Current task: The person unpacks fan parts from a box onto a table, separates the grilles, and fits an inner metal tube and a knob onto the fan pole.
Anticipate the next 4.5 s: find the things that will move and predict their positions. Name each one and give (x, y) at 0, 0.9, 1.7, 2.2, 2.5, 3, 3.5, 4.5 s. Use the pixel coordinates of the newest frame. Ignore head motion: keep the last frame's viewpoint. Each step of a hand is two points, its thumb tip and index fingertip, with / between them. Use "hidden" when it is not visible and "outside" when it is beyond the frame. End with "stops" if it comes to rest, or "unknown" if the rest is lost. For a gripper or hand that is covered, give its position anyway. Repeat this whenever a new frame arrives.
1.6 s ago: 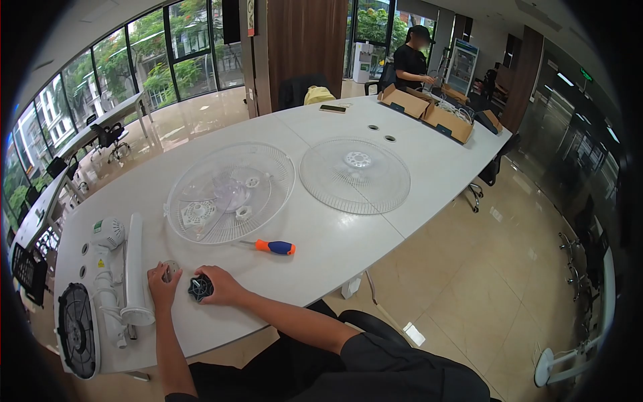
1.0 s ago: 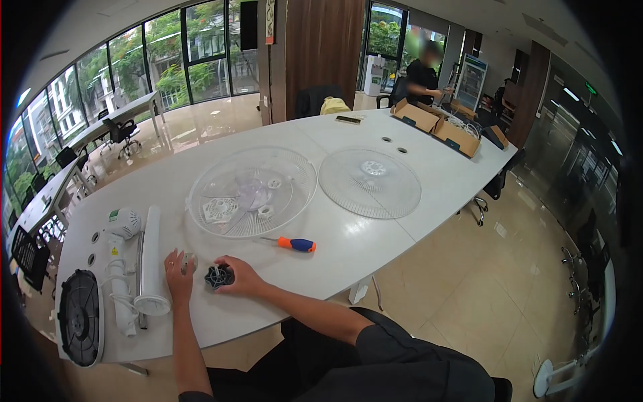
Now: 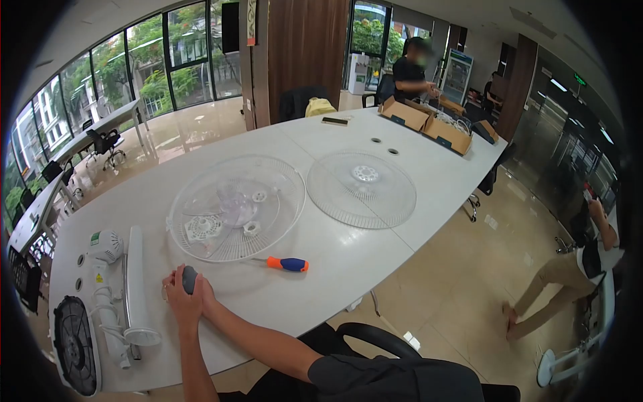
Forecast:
dark grey star-shaped knob: (189, 279) (187, 275) (184, 278) (157, 279) (154, 288) (146, 291) (148, 291) (191, 301)
bunch of small screws: hidden hidden hidden (196, 287) (198, 277) (186, 275) (174, 272) (183, 274)
left hand: (198, 279)/(181, 267) (203, 284)/(190, 264) (194, 284)/(180, 265) (139, 286)/(157, 273) (138, 288)/(147, 280) (146, 287)/(139, 286) (151, 288)/(141, 287) (195, 311)/(180, 300)
right hand: (193, 275)/(176, 276) (193, 272)/(182, 270) (187, 274)/(177, 275) (187, 275)/(181, 277) (189, 267)/(185, 278) (166, 272)/(176, 271) (168, 273)/(176, 272) (199, 292)/(199, 293)

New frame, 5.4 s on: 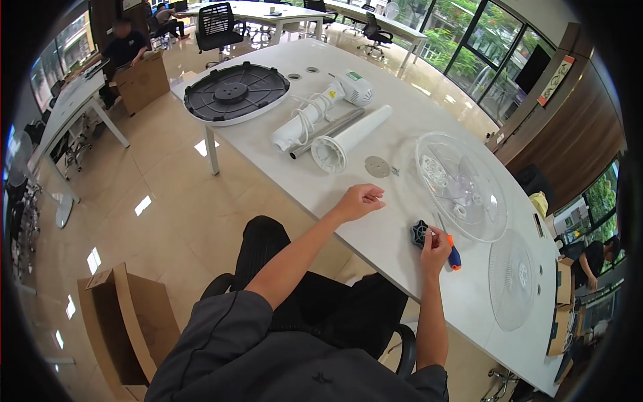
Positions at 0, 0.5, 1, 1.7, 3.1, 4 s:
dark grey star-shaped knob: (421, 234) (422, 228) (429, 228) (432, 234) stops
left hand: (383, 204)/(382, 194) (386, 212)/(387, 203) (389, 221)/(391, 211) (386, 224)/(388, 216) (389, 226)/(391, 215) (208, 115)/(200, 125)
right hand: (429, 231)/(430, 228) (430, 222)/(433, 220) (441, 230)/(444, 228) (443, 233)/(448, 231) (445, 235)/(448, 237) (451, 247)/(458, 244)

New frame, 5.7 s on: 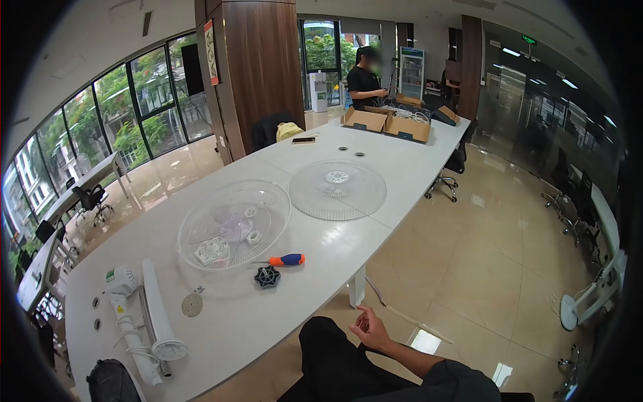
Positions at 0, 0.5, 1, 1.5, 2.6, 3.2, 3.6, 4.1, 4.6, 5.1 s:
white fan pole with flared end: (157, 312) (157, 312) (157, 312) (157, 312) (193, 335) (235, 386) (307, 360) (264, 367) (300, 364) (314, 366)

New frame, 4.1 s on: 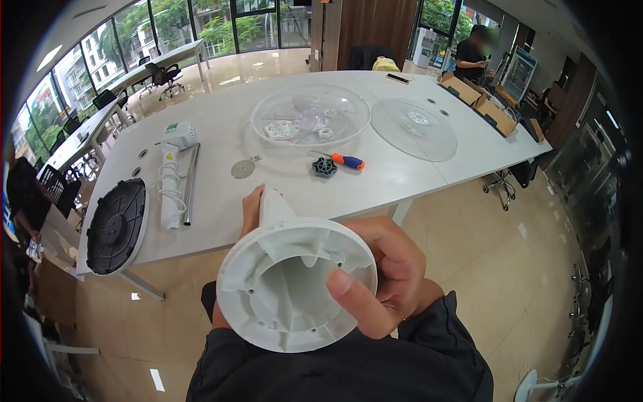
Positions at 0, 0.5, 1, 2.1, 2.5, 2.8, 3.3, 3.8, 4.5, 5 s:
white fan pole with flared end: (286, 236) (320, 247) (327, 257) (204, 344) (204, 338) (203, 321) (264, 302) (273, 309) (266, 301) (261, 300)
chrome inner metal tube: (191, 183) (191, 183) (191, 183) (187, 187) (200, 184) (210, 170) (170, 247) (160, 273) (167, 237) (206, 292)
left hand: (265, 185)/(275, 193) (256, 197)/(264, 204) (220, 279)/(233, 281) (141, 355)/(143, 339) (136, 348)/(138, 329) (138, 333)/(137, 303) (266, 317)/(251, 303) (282, 317)/(267, 301) (267, 304)/(256, 291) (257, 298)/(248, 279)
right hand: (331, 273)/(329, 234) (408, 268)/(400, 231) (408, 219)/(397, 196) (186, 182)/(194, 186) (196, 180)/(205, 184) (206, 162)/(209, 168) (117, 212)/(118, 177) (121, 263)/(134, 223) (185, 293)/(199, 253) (164, 270)/(163, 247)

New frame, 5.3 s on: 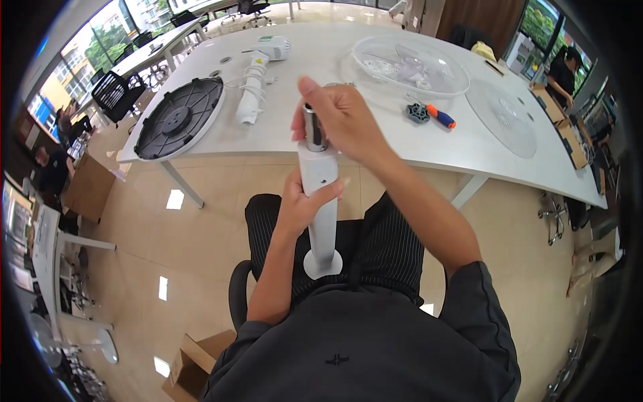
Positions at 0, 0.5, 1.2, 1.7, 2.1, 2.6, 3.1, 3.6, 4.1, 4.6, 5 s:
white fan pole with flared end: (321, 216) (317, 174) (317, 141) (314, 144) (318, 151) (319, 152) (316, 144) (312, 137) (311, 132) (310, 130) (306, 134)
chrome inner metal tube: (314, 129) (305, 88) (292, 96) (294, 101) stops
left hand: (339, 186)/(333, 172) (272, 107)/(295, 107) (282, 93)/(299, 105) (283, 99)/(300, 109) (280, 102)/(299, 109) stops
right hand: (294, 88)/(296, 130) (287, 70)/(294, 94) (396, 105)/(394, 110) (391, 111)/(391, 115) (397, 109)/(396, 113) (434, 76)/(434, 78) (440, 81)/(440, 76) (436, 73)/(435, 61) (435, 72)/(434, 61) (438, 71)/(434, 66) (442, 74)/(442, 73)

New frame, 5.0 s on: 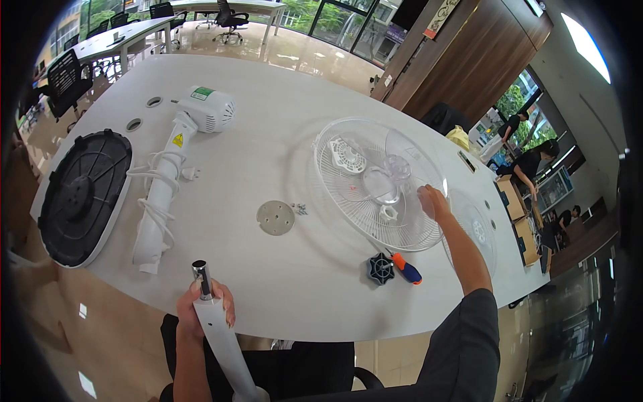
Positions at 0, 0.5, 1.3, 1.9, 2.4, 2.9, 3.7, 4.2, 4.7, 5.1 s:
white fan pole with flared end: (227, 352) (233, 361) (253, 373) outside (285, 386) (290, 397) (285, 394) (279, 393) stops
chrome inner metal tube: (203, 279) (204, 280) (252, 286) (301, 321) (299, 297) (302, 303) (296, 302) (290, 296) (288, 303) (281, 298)
small white knob: (423, 193) (424, 202) (387, 309) (304, 371) (304, 351) (309, 349) (300, 344) (302, 351) (305, 369) (302, 368)
left hand: (192, 285)/(217, 297) (193, 284)/(218, 296) (239, 290)/(260, 303) (293, 323)/(308, 333) (295, 306)/(304, 315) (295, 307)/(303, 318) (288, 308)/(297, 317) (282, 301)/(293, 312) (281, 306)/(292, 315) (276, 301)/(289, 312)
right hand: (422, 196)/(422, 193) (421, 204)/(425, 201) (386, 317)/(396, 301) (303, 382)/(312, 371) (301, 360)/(312, 353) (308, 366)/(318, 357) (293, 361)/(309, 353) (287, 377)/(302, 363) (298, 396)/(316, 366) (289, 389)/(317, 364)

